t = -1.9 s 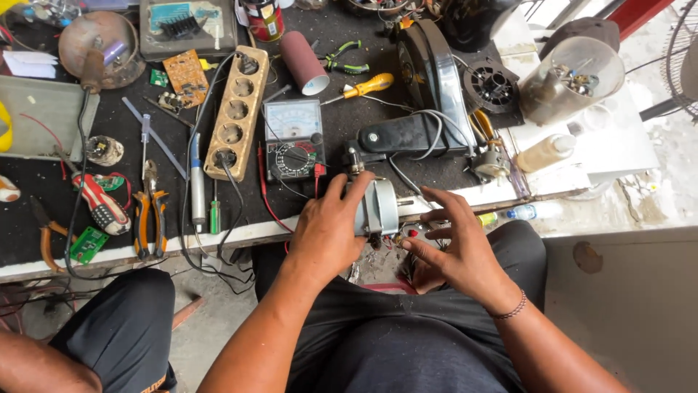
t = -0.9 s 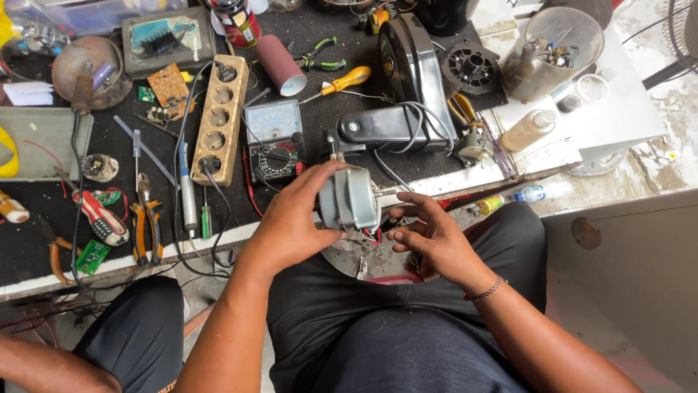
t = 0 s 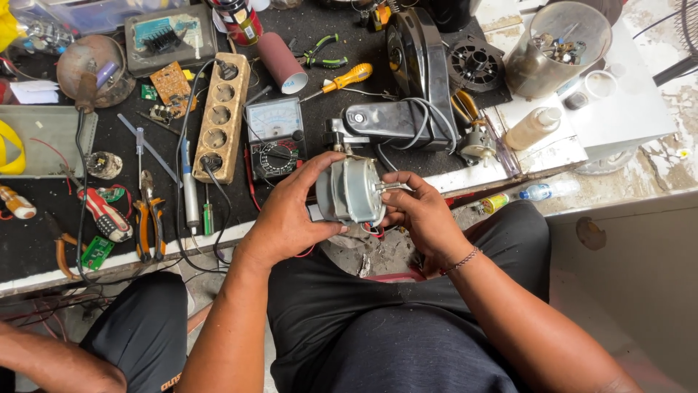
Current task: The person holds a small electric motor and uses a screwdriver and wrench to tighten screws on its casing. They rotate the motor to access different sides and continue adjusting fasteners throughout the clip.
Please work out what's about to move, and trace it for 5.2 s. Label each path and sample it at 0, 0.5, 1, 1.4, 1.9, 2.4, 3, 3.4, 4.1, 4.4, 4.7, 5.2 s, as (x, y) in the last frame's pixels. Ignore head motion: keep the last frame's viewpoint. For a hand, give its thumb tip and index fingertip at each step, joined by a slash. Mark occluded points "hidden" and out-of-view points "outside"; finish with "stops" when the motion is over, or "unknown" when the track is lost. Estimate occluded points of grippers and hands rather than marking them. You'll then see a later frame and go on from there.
grey electric motor: (351, 191) (353, 190) (363, 196) (379, 203) (388, 207) (381, 210) (371, 213) (363, 211) (363, 215) stops
black fan base with arm and grey cord: (418, 92) (418, 92) (418, 92) (418, 92) (418, 92) (418, 92) (418, 92) (418, 92) (418, 92) (417, 98) (413, 97) (399, 92)
left hand: (346, 232)/(343, 153) (344, 230)/(350, 150) (342, 231)/(355, 163) (350, 237)/(367, 175) (369, 225)/(373, 179) (384, 221)/(383, 181) (325, 204)/(320, 162) (378, 247)/(338, 177) (384, 247)/(346, 186) (386, 250)/(347, 187) (383, 249)/(354, 189) (387, 243)/(349, 189)
right hand: (383, 197)/(384, 178) (385, 204)/(383, 190) (376, 229)/(365, 204) (375, 238)/(368, 223) (377, 248)/(373, 240) (398, 229)/(378, 229) (395, 213)/(360, 227) (396, 209)/(360, 230) (407, 222)/(396, 227) (492, 191)/(503, 179) (475, 176)/(484, 155) (402, 171)/(409, 140)

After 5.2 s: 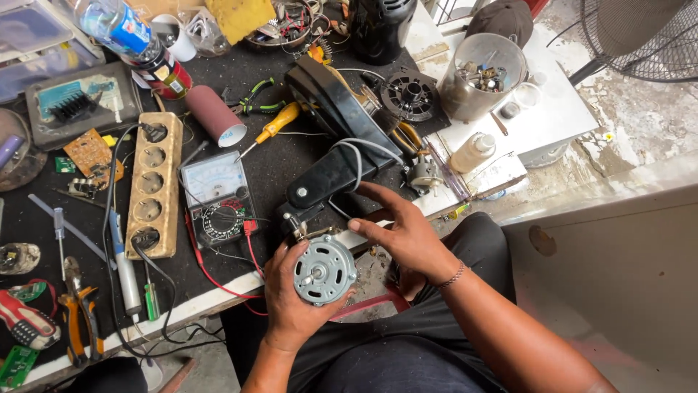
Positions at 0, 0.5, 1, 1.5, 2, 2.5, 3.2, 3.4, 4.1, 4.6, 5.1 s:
small metal gearbox part: (424, 175) (424, 175) (426, 176) (438, 169) (535, 131) (510, 147) (484, 136) (484, 136) hidden hidden hidden
right hand: (351, 224)/(356, 186) (437, 188)/(439, 165) (426, 188)/(415, 168) (441, 179)/(432, 153) (531, 144)/(536, 110) (501, 161)/(498, 140) (515, 151)/(516, 130) (478, 145)/(480, 130) (366, 79)/(376, 83) (341, 54)/(343, 50) (326, 3)/outside

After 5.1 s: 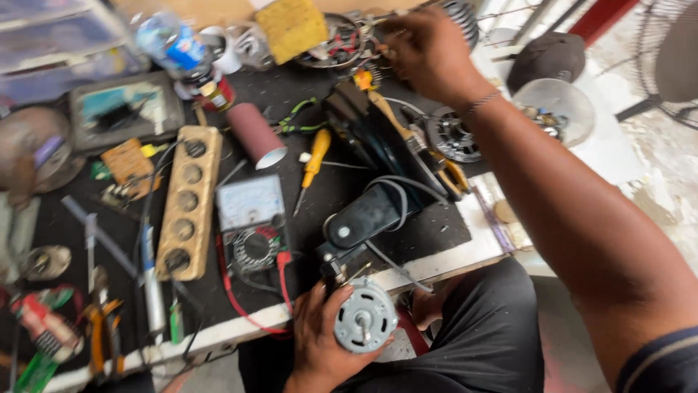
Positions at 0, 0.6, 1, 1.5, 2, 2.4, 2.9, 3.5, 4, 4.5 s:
black fan base with arm and grey cord: (376, 167) (376, 167) (376, 167) (378, 173) (376, 188) (373, 174) (363, 176) (360, 193) (366, 224) (366, 224)
long thin metal file: hidden hidden hidden hidden (500, 277) (466, 256) (430, 269) hidden hidden (474, 255)
right hand: (389, 37)/(383, 25) (398, 195)/(417, 174) (424, 228)/(430, 166) (421, 210)/(431, 167) (411, 173)/(421, 182) (449, 159)/(425, 167) (418, 186)/(413, 179) (394, 205)/(422, 195) (409, 216)/(428, 213) (462, 180)/(445, 177)

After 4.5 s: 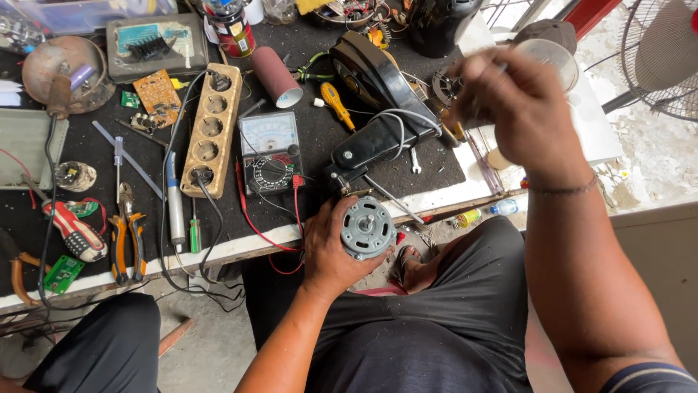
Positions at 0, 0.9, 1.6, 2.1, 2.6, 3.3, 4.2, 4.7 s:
small silver wrench: (414, 160) (414, 160) (409, 157) (433, 178) (443, 241) (418, 246) (408, 244) (404, 242)
long thin metal file: (476, 109) (306, 121) stops
right hand: (467, 67)/(452, 75) (409, 46)/(412, 34) (403, 168)/(423, 167) (454, 182)/(459, 185) (470, 245)/(464, 239) (443, 262)/(440, 256) (418, 258)/(406, 244) (411, 249)/(399, 258)

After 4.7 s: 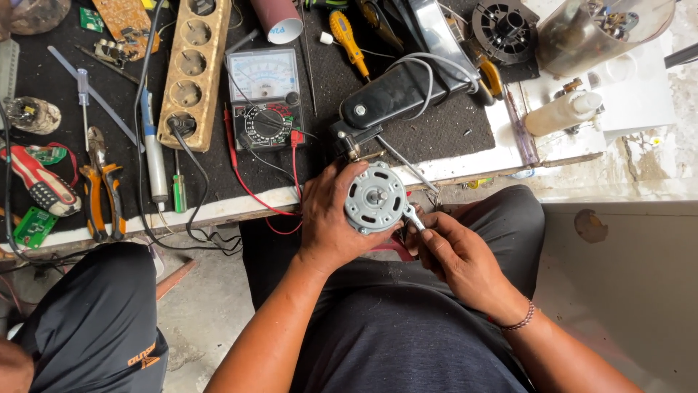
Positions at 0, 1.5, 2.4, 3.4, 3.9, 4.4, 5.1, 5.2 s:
small silver wrench: (417, 222) (412, 206) (413, 210) (414, 210) (415, 211) (415, 210) (418, 208) (431, 202)
right hand: (423, 230)/(408, 237) (413, 215)/(400, 224) (418, 208)/(400, 223) (410, 211)/(408, 235) (414, 236)/(424, 236) (413, 236)/(419, 235) (430, 212)/(440, 214) (430, 220)/(447, 211)

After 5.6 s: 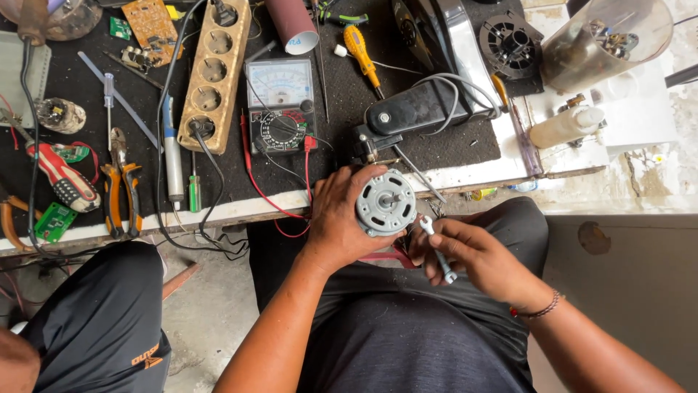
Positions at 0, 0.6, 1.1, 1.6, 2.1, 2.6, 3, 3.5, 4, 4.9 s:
small silver wrench: (438, 251) (416, 256) (413, 254) (408, 253) (430, 262) (378, 285) (360, 267) (347, 264) (346, 260) (345, 252)
left hand: (395, 239)/(382, 168) (395, 236)/(384, 167) (393, 235)/(385, 166) (393, 232)/(385, 166) (398, 236)/(384, 166) (382, 242)/(382, 167) (367, 223)/(382, 167) (373, 222)/(382, 167) (365, 202)/(390, 169) (354, 216)/(417, 171)
right hand: (432, 239)/(418, 250) (414, 240)/(400, 249) (408, 235)/(400, 250) (405, 229)/(395, 247) (422, 233)/(409, 258) (375, 277)/(371, 274) (364, 257)/(356, 258) (353, 256)/(341, 257) (353, 249)/(339, 252) (356, 237)/(337, 247)

